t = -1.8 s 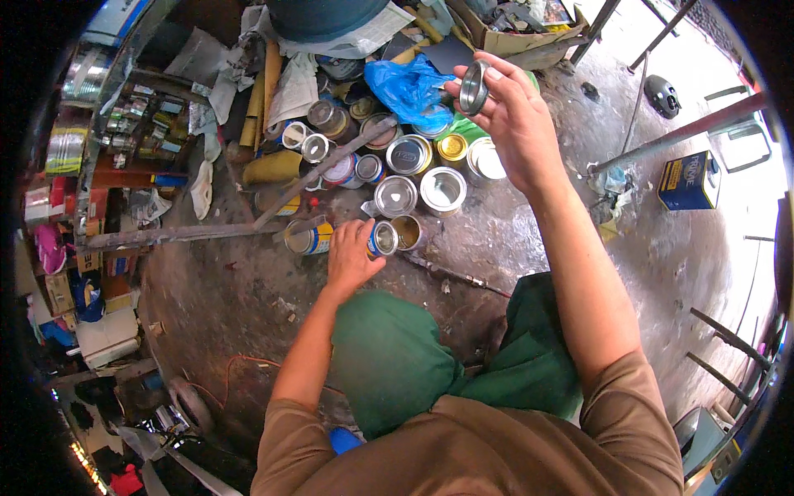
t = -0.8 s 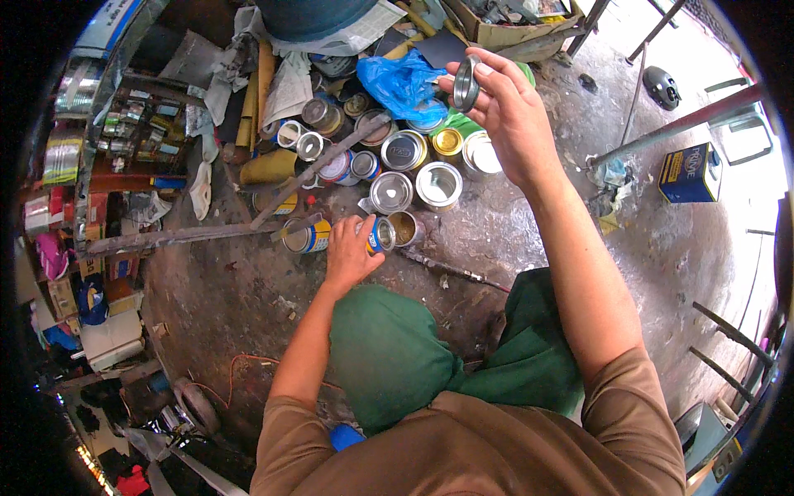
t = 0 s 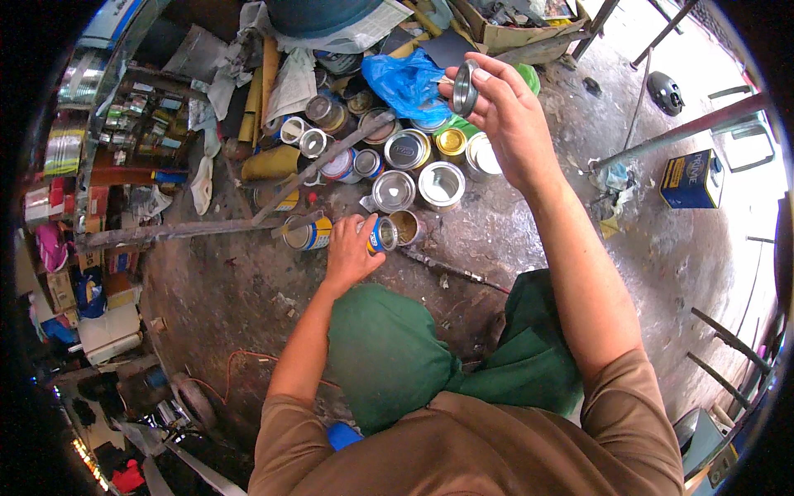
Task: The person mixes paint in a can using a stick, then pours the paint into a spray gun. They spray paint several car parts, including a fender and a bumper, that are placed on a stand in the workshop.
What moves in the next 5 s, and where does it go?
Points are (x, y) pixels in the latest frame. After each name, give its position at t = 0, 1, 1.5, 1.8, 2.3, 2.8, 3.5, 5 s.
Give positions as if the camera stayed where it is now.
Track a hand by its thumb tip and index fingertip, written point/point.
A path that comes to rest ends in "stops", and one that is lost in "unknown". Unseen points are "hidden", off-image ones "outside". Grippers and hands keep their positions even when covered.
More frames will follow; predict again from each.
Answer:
small blue and yellow paint can: (378, 234) (362, 253) (360, 255) (363, 255) (374, 216) (360, 201) (351, 194) (351, 194)
small metal can lid: (464, 89) (348, 250) (343, 253) (349, 252) (371, 211) (354, 196) (345, 192) (345, 192)
large metal can lid with writing: (406, 150) (406, 150) (406, 150) (406, 150) (406, 150) (406, 150) (406, 150) (440, 182)
left hand: (378, 253)/(372, 216) (372, 263)/(342, 236) (365, 268)/(338, 239) (366, 267)/(340, 240) (378, 226)/(348, 209) (380, 223)/(348, 217) (367, 161)/(370, 160) (441, 201)/(443, 192)
right hand: (479, 73)/(466, 60) (355, 268)/(339, 246) (346, 272)/(340, 253) (349, 272)/(343, 251) (392, 263)/(367, 239) (483, 167)/(471, 139) (444, 130)/(457, 121) (478, 109)/(495, 92)

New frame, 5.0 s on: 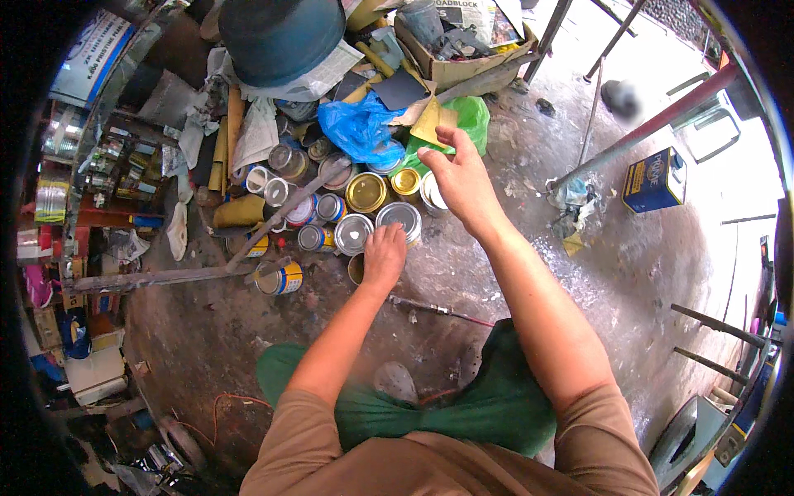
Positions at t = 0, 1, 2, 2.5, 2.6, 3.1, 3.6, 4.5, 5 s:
spray gun with metal cup: (360, 274) (360, 274) (360, 274) (373, 273) (371, 272) (363, 267) (460, 252) (483, 281) (480, 276)
flat stirring stick: (269, 268) (269, 268) (310, 248) (409, 162) (421, 156) (365, 153) (546, 232) (509, 272) (498, 282)
left hand: (402, 240)/(403, 231) (285, 245)/(297, 242) (361, 294)/(360, 274) (394, 282)/(394, 282) (397, 284)/(396, 283) (403, 290)/(402, 287) (481, 283)/(461, 266) (495, 312)/(475, 285) (490, 310)/(468, 277)
right hand: (422, 152)/(440, 131) (419, 167)/(429, 142) (342, 227)/(347, 236) (396, 177)/(406, 165) (413, 175)/(411, 154) (508, 128)/(478, 122) (586, 278)/(594, 267) (514, 298)/(515, 284) (508, 320)/(512, 302)

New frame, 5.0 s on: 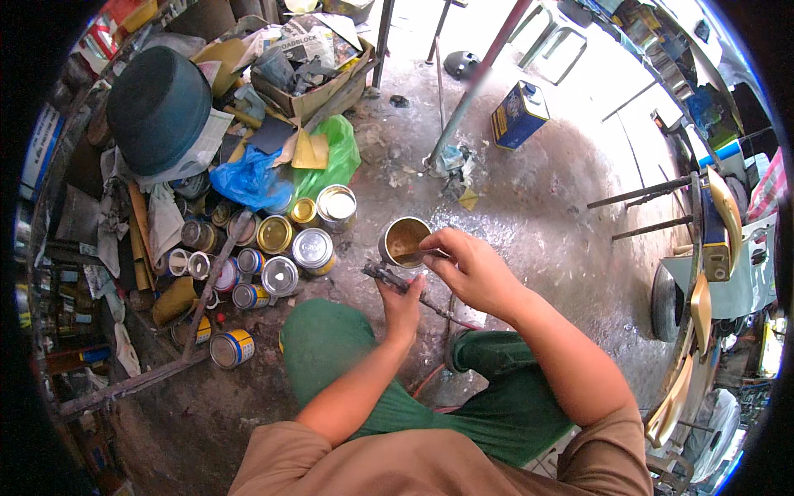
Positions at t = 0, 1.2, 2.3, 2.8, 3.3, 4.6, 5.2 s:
spray gun with metal cup: (399, 258) (390, 252) stops
flat stirring stick: (417, 254) (402, 244) (397, 238) (404, 241) (413, 235) (413, 237) (404, 241)
left hand: (422, 277)/(390, 263) (413, 276)/(381, 259) (409, 270)/(377, 255) (411, 271)/(374, 252) (411, 271)/(374, 250) (410, 272)/(378, 253) (408, 271)/(371, 252)
right hand: (433, 262)/(428, 247) (452, 263)/(450, 249) (449, 262)/(447, 246) (444, 258)/(439, 244) (450, 253)/(446, 237) (442, 257)/(439, 243) (440, 258)/(438, 245)

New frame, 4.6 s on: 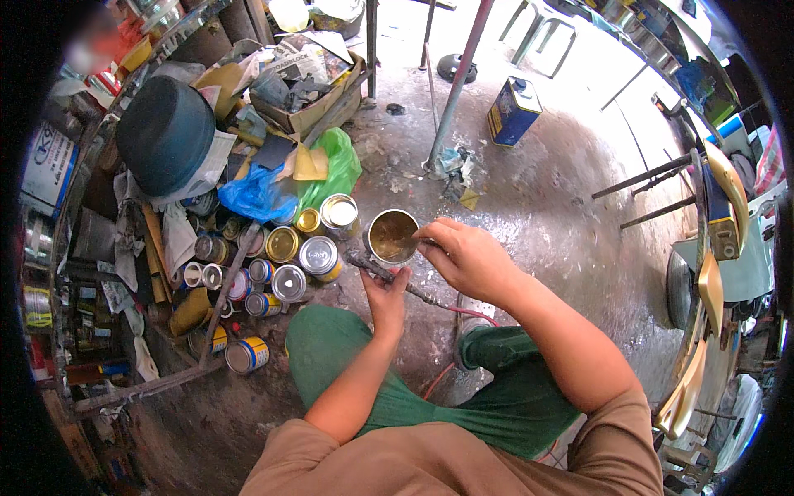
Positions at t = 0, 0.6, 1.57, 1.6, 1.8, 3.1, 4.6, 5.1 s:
spray gun with metal cup: (387, 253) (383, 254) (370, 243) (369, 244) (370, 244) (357, 238) (355, 232) (375, 237)
flat stirring stick: (414, 239) (412, 242) (420, 230) (420, 232) (420, 226) (411, 219) (421, 210) (432, 215)
left hand: (407, 271)/(377, 256) (405, 270)/(370, 255) (383, 271)/(347, 249) (384, 272)/(347, 249) (384, 271)/(343, 251) (376, 269)/(338, 250) (369, 263)/(344, 247) (386, 268)/(353, 248)
right hand: (428, 252)/(424, 239) (425, 253)/(423, 240) (428, 241)/(426, 227) (426, 244)/(423, 229) (431, 238)/(430, 225) (417, 236)/(427, 227) (424, 226)/(434, 214) (444, 227)/(449, 216)

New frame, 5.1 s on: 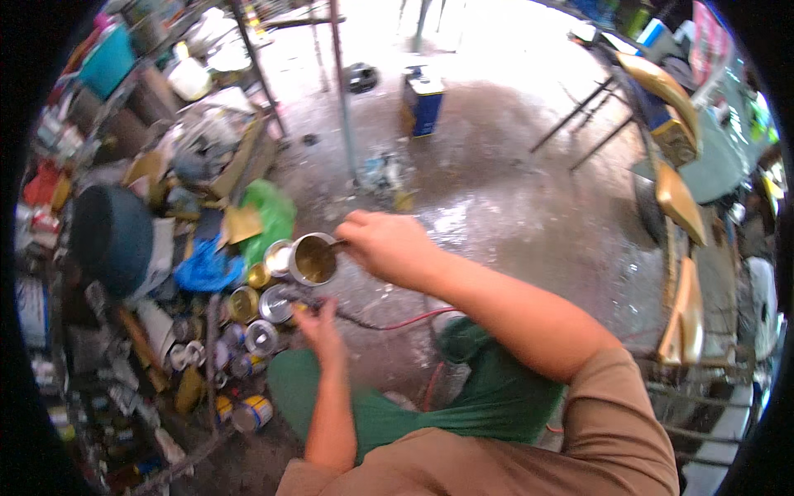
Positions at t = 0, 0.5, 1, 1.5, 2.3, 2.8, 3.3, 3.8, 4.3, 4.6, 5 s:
spray gun with metal cup: (310, 277) (309, 281) (308, 281) (311, 283) (334, 291) (337, 287) (332, 281) (323, 281) (312, 286) (307, 284) (301, 289)
flat stirring stick: (333, 246) (330, 255) (329, 252) (327, 252) (320, 276) (327, 272) (325, 267) (312, 263) (306, 261) (321, 261) (369, 95)
left hand: (329, 301)/(297, 294) (328, 304)/(292, 299) (326, 305)/(293, 299) (331, 305)/(296, 298) (359, 305)/(330, 295) (359, 304)/(329, 296) (350, 300)/(323, 296) (343, 300)/(324, 298) (337, 302)/(319, 298) (331, 300)/(314, 297) (328, 305)/(304, 303)
right hand: (348, 252)/(350, 240) (338, 260)/(343, 248) (337, 260)/(344, 249) (337, 260)/(343, 249) (327, 279)/(331, 270) (336, 276)/(344, 266) (333, 268)/(336, 259) (338, 252)/(338, 242) (328, 251)/(326, 240) (361, 243)/(355, 232) (376, 97)/(372, 90)

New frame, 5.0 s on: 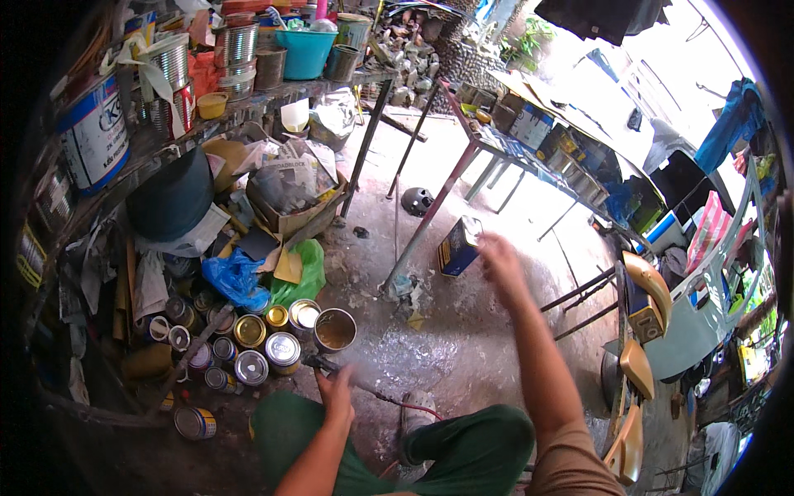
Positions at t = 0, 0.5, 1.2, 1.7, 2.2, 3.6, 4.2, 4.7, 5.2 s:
spray gun with metal cup: (331, 346) (325, 352) (334, 355) (350, 358) (323, 380) (373, 336) (396, 310) (498, 273) (533, 326)
flat stirring stick: (476, 242) (520, 159) (525, 169) (517, 147) hidden hidden hidden hidden hidden
round metal spray cup lid: (308, 316) (308, 316) (308, 316) (308, 316) (308, 316) (385, 311) (486, 271) (553, 241) (539, 332)
left hand: (350, 370)/(323, 358) (342, 374)/(323, 365) (351, 377)/(323, 365) (365, 379)/(346, 373) (339, 395)/(324, 392) (386, 359)/(364, 343) (407, 310)/(401, 300) (523, 288)/(490, 286) (554, 327)/(530, 324)
right hand: (482, 247)/(477, 239) (528, 173)/(529, 168) (539, 171)/(535, 167) (535, 160)/(529, 147) (353, 322)/(334, 299) (384, 339)/(389, 297) (418, 280)/(418, 262) (541, 238)/(558, 219) (513, 328)/(513, 326)

